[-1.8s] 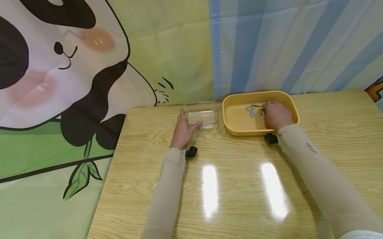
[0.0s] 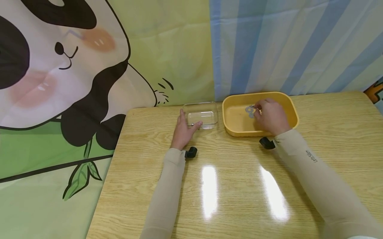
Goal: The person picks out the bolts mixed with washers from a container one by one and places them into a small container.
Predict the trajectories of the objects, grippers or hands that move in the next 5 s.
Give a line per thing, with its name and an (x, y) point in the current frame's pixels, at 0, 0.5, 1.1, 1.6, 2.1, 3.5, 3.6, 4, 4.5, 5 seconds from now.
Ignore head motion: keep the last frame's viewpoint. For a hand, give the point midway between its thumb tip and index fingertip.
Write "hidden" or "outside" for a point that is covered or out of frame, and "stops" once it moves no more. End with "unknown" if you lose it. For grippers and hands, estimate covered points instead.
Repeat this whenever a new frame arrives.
slim metal bolt: (256, 108) (250, 109) (240, 113) (230, 115) (223, 116) (213, 121) (213, 120) (201, 120) stops
right hand: (256, 109) (251, 110) (241, 115) (229, 116) (221, 117) (210, 122) (210, 121) (210, 122) (217, 120) (231, 117)

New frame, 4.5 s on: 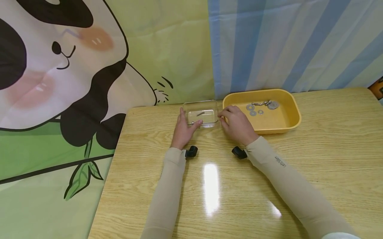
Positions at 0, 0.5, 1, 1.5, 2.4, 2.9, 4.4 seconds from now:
right hand: (217, 118) (232, 115) (250, 109) (259, 107) (264, 105) (266, 107) (261, 109)

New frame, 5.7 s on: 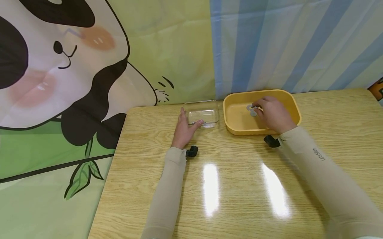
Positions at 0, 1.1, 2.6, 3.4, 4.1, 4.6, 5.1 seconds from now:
dark metal bolt: (255, 108) (238, 111) (215, 117) (214, 118) (213, 119) (205, 121) (205, 121)
right hand: (254, 109) (237, 113) (213, 118) (212, 119) (210, 119) (212, 119) (218, 116)

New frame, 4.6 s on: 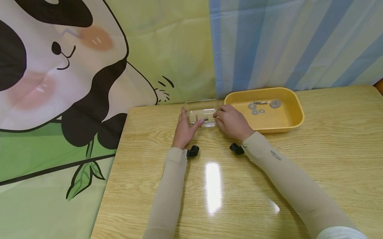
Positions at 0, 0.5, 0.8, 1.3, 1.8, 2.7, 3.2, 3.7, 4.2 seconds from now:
right hand: (213, 119) (219, 115) (227, 114) (238, 110) (249, 108) (261, 106) (262, 106) (265, 108) (264, 109)

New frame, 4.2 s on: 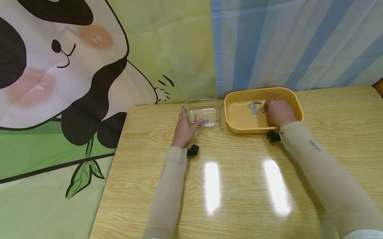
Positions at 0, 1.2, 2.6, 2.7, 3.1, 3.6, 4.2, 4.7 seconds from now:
shiny metal bolt: (264, 105) (263, 105) (244, 108) (242, 109) (235, 110) (226, 111) (217, 113) (214, 116)
right hand: (264, 109) (262, 107) (242, 109) (240, 109) (232, 111) (223, 112) (215, 115) (212, 117)

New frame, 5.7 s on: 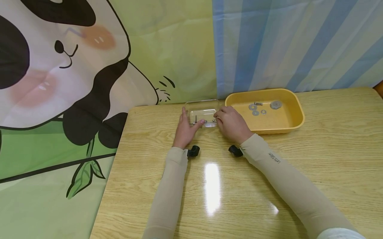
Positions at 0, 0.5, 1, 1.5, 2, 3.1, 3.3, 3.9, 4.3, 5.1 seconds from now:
right hand: (214, 118) (226, 113) (243, 108) (255, 105) (258, 106) (258, 108) (257, 108) (259, 109) (260, 109) (257, 107)

